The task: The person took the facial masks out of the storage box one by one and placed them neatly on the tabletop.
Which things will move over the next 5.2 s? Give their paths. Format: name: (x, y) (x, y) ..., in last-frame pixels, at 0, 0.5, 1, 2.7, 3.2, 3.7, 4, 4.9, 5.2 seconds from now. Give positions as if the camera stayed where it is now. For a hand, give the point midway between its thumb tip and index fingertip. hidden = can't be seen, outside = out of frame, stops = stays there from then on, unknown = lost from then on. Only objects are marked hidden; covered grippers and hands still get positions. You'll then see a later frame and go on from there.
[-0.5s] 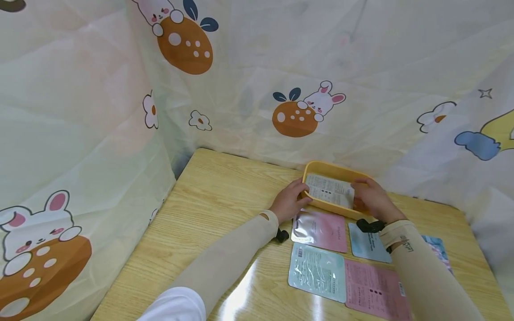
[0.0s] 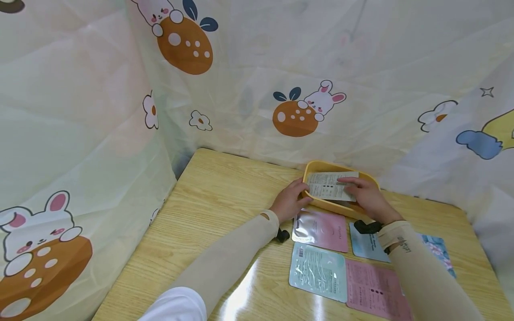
off-white mask packet: (333, 185) (335, 183) (350, 183) hidden hidden (450, 305) stops
right hand: (344, 183) (345, 183) (363, 182) unknown

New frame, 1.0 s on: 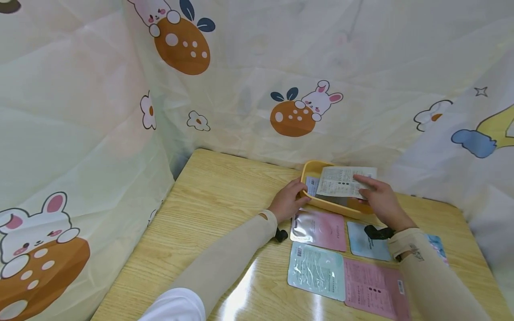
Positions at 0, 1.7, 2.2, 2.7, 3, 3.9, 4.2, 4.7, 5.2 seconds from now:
off-white mask packet: (347, 182) hidden hidden (446, 303) stops
pale blue glossy mask packet: (314, 186) (314, 186) (314, 186) (314, 186) (314, 186) (323, 190) (326, 188) (325, 188) (339, 173)

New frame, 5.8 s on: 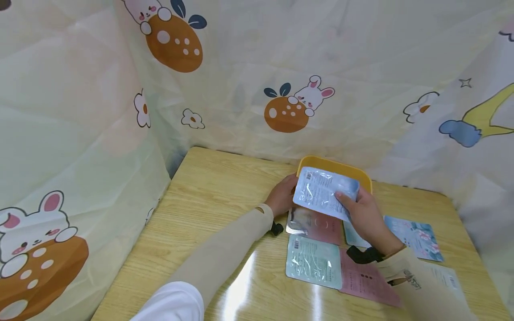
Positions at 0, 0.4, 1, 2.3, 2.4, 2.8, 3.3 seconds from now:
pale blue glossy mask packet: (326, 193) (305, 242) (267, 252) (276, 293) (274, 295) (269, 303) (269, 305)
right hand: (339, 188) (311, 231) (285, 246) (296, 299) (296, 305) (294, 315) (294, 314)

